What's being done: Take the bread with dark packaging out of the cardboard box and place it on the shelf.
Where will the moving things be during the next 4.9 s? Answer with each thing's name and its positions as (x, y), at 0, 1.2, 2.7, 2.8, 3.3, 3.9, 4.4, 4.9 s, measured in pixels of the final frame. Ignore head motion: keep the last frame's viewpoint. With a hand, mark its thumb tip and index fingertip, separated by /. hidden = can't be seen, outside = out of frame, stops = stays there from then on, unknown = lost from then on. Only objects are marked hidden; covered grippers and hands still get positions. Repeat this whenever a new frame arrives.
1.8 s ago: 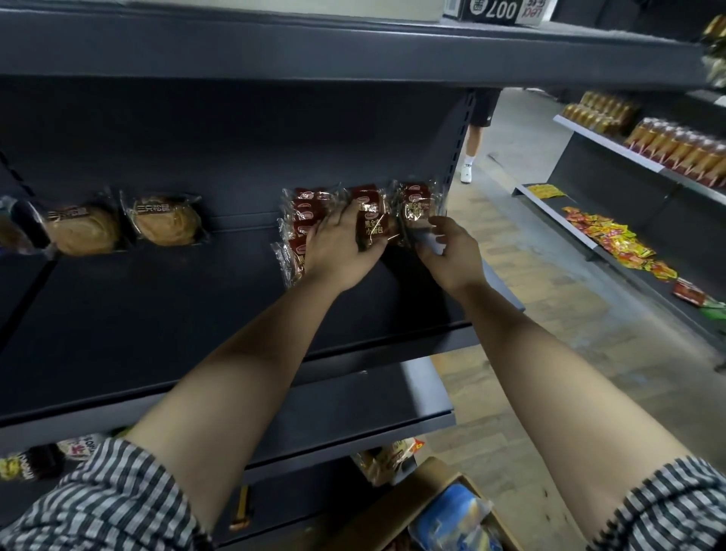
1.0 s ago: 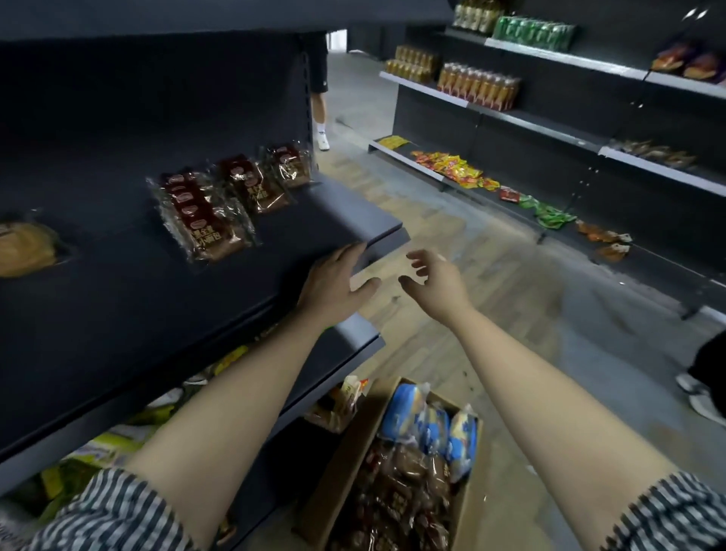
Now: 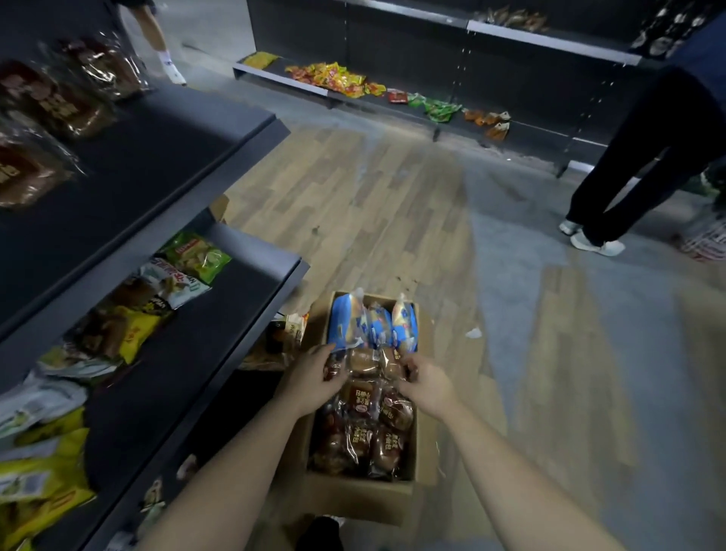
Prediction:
dark brown wrapped bread: (331, 434) (339, 428) (393, 324) (398, 320) (410, 278) (379, 247) (312, 190) (172, 142)
left hand: (347, 373)/(337, 341) (334, 422)/(340, 412) (399, 286)/(386, 273) (397, 284)/(379, 281) (396, 314)/(381, 263) (366, 279)/(355, 232) (306, 223)/(271, 158) (175, 186)/(86, 113)
right hand: (394, 381)/(399, 364) (387, 417)/(386, 400) (408, 336)/(401, 302) (411, 332)/(412, 304) (417, 308)/(431, 285) (395, 280)/(404, 227) (335, 223)/(331, 167) (194, 165)/(188, 113)

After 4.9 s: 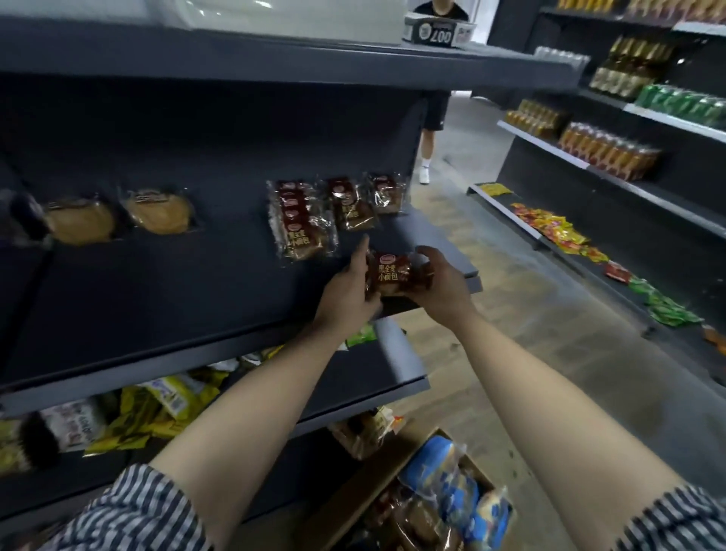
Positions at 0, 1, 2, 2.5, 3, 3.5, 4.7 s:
dark brown wrapped bread: (396, 273) (358, 227) stops
left hand: (378, 295)/(362, 235) (353, 234)/(333, 193) (389, 260)/(373, 223) (434, 298)/(427, 266) (483, 374)/(483, 329) (457, 476)/(457, 431) (387, 539)/(405, 501)
right hand: (398, 289)/(417, 254) (378, 237)/(378, 218) (407, 261)/(417, 238) (455, 301)/(472, 282) (522, 397)/(543, 378) (506, 536)/(530, 518) outside/(404, 549)

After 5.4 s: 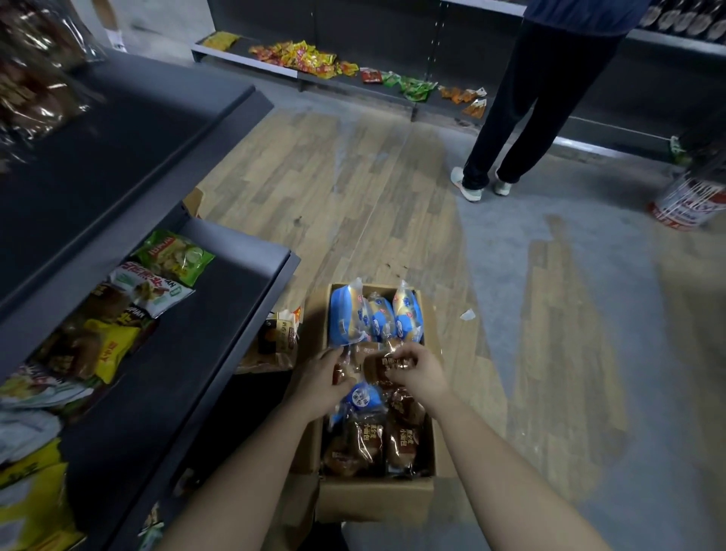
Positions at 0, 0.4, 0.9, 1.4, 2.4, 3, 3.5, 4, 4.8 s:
dark brown wrapped bread: (383, 366) (408, 326) (415, 309) (403, 247) (310, 136) (102, 123) (3, 178) outside outside
left hand: (355, 378)/(345, 341) (373, 330)/(361, 295) (410, 284)/(409, 277) (373, 237)/(356, 220) (305, 192)/(269, 118) (104, 169)/(24, 88) (17, 219)/outside outside (90, 117)/(26, 44)
right hand: (389, 378)/(395, 364) (422, 337)/(433, 311) (424, 312)/(430, 268) (408, 279)/(427, 225) (336, 157)/(345, 103) (114, 107)/(135, 93) (52, 166)/(27, 131) (26, 171)/(8, 145) (155, 109)/(144, 74)

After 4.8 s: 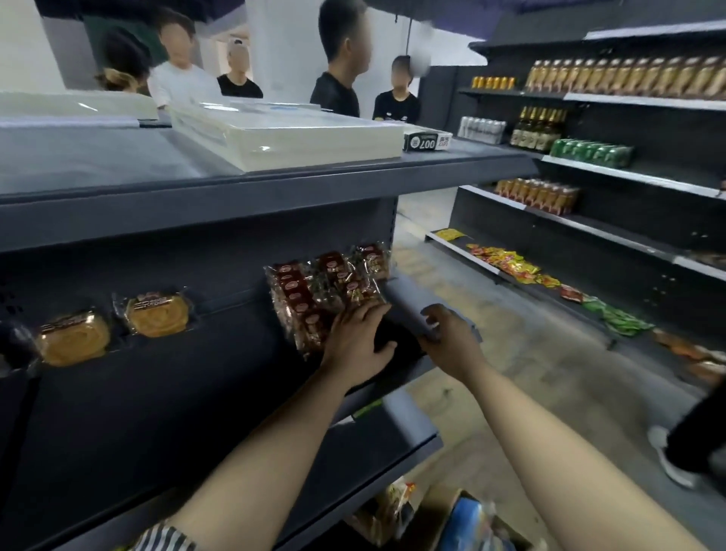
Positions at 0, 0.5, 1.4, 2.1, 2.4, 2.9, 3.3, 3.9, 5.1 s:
dark brown wrapped bread: outside outside outside outside outside outside outside outside (565, 520)
left hand: (394, 338)/(387, 299) (516, 418)/(512, 373) outside/(481, 536) outside outside outside outside/(531, 541) outside (539, 540)/(545, 468)
right hand: (421, 337)/(424, 316) (578, 427)/(589, 406) outside outside outside outside outside outside outside/(590, 511)

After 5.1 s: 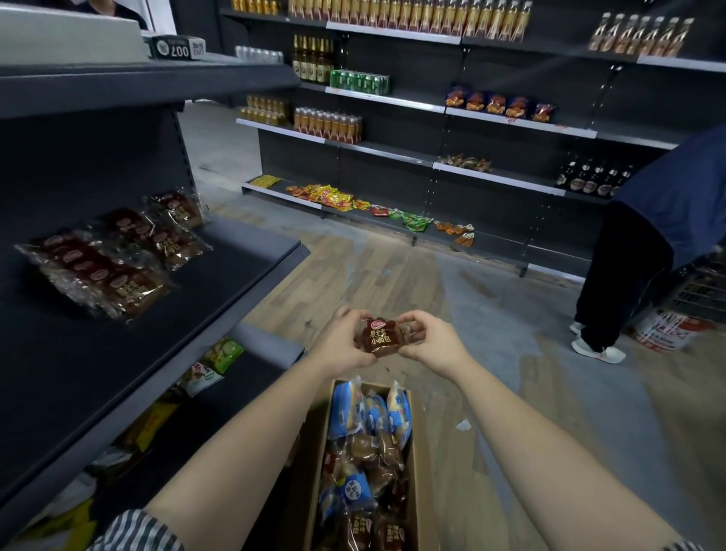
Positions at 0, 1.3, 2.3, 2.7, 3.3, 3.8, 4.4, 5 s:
dark brown wrapped bread: (382, 336) (256, 265) (186, 258) stops
left hand: (375, 363)/(369, 319) (261, 283)/(234, 252) (191, 267)/(155, 230) (196, 263)/(146, 225) (254, 261)/(226, 225) (324, 268)/(309, 234) (379, 341)/(369, 301) (371, 451)/(362, 405)
right hand: (402, 356)/(398, 328) (278, 266)/(267, 250) (213, 256)/(199, 233) (227, 262)/(210, 230) (269, 257)/(262, 231) (350, 263)/(355, 239) (406, 349)/(416, 324) (410, 456)/(418, 428)

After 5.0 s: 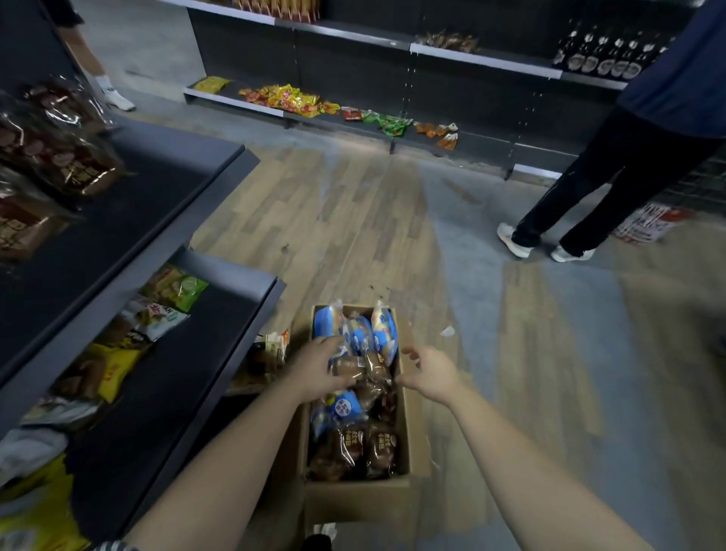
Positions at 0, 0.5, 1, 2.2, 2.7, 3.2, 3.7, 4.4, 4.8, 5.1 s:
dark brown wrapped bread: (381, 451) (381, 451) (375, 451) (392, 327) (381, 286) (396, 305) (394, 287) (333, 229) (286, 192) (230, 183)
left hand: (354, 380)/(342, 333) (349, 437)/(341, 394) (348, 443)/(339, 404) (386, 333)/(376, 320) (384, 302)/(373, 302) (382, 339)/(363, 264) (383, 311)/(372, 264) (331, 257)/(309, 218) (291, 224)/(253, 189) (241, 216)/(188, 178)
right hand: (396, 380)/(404, 350) (388, 444)/(386, 415) (382, 466)/(376, 417) (380, 346)/(394, 312) (390, 310)/(405, 298) (416, 313)/(413, 285) (418, 309)/(403, 269) (356, 254)/(339, 206) (312, 210)/(283, 175) (260, 192)/(227, 158)

